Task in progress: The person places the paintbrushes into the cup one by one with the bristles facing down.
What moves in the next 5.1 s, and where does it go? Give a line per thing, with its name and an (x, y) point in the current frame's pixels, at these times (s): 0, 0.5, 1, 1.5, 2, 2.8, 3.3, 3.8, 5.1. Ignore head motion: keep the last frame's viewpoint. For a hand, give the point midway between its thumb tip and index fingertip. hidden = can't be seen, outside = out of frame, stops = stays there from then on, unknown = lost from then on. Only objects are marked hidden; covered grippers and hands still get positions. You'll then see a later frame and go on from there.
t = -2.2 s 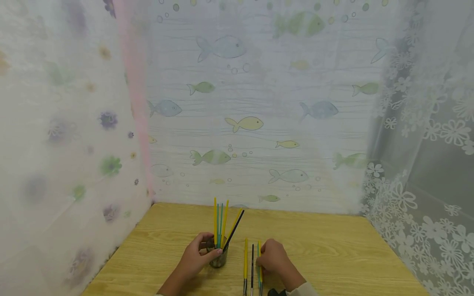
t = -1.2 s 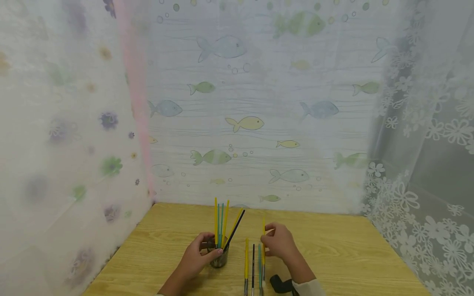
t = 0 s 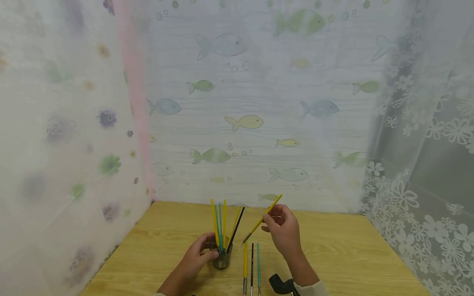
thin yellow paintbrush: (261, 221) (251, 225) (244, 231) (241, 234) (239, 237) (238, 238) (236, 232) stops
right hand: (263, 212) (254, 216) (245, 222) (241, 226) (238, 230) (239, 229) (253, 222) (261, 223) (266, 248)

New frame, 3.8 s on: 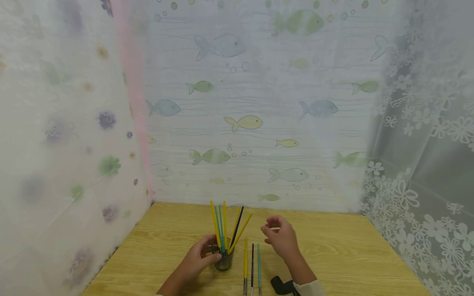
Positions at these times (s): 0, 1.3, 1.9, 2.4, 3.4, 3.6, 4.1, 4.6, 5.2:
teal paintbrush: (259, 270) (259, 270) (259, 270) (260, 270) (269, 261) (269, 257) (263, 245) (262, 234) (255, 227)
right hand: (261, 224) (266, 248) (258, 258) (258, 257) (265, 239) (266, 234) (264, 221) (264, 215) (259, 215)

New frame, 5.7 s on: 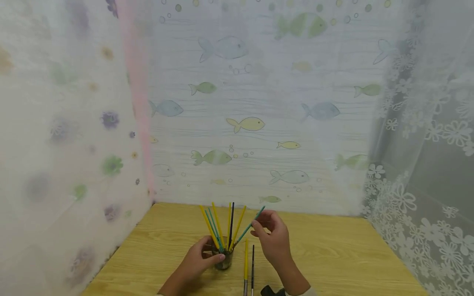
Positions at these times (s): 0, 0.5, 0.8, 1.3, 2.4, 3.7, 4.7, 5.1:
teal paintbrush: (247, 229) (241, 235) (238, 238) (236, 242) (238, 242) (235, 236) stops
right hand: (252, 218) (244, 225) (241, 228) (239, 233) (245, 228) (261, 232) (251, 257) (256, 263)

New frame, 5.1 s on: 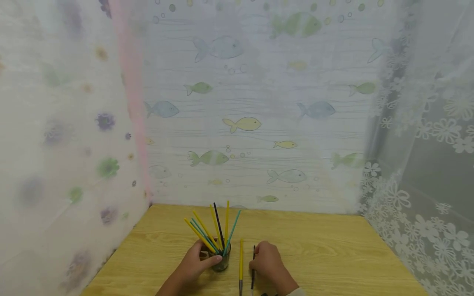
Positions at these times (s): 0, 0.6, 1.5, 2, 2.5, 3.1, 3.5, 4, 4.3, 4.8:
black paintbrush: (253, 273) (260, 273) (262, 265) (263, 260) (265, 252) (263, 241) (257, 231) (247, 231) (239, 237) (239, 250)
left hand: (216, 246) (217, 248) (218, 248) (217, 248) (217, 248) (218, 249) (219, 250) (219, 249) (219, 247) (222, 253)
right hand: (253, 262) (255, 260) (256, 249) (258, 240) (263, 231) (263, 224) (260, 220) (251, 222) (242, 227) (240, 242)

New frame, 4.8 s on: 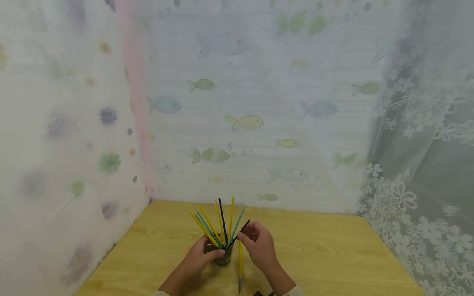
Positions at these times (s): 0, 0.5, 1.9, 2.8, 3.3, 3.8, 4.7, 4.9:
thick yellow paintbrush: (241, 268) (241, 268) (240, 266) (245, 267) (249, 270) (253, 260) (264, 230) (264, 227)
right hand: (237, 231) (236, 231) (239, 255) (243, 261) (248, 259) (253, 243) (263, 219) (263, 217)

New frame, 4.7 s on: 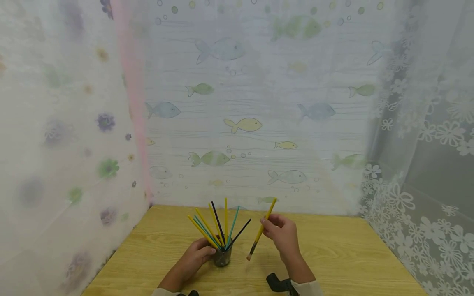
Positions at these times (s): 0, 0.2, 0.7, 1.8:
thick yellow paintbrush: (261, 229) (262, 226) (254, 223) (238, 234)
right hand: (260, 218) (260, 216) (254, 214) (236, 227)

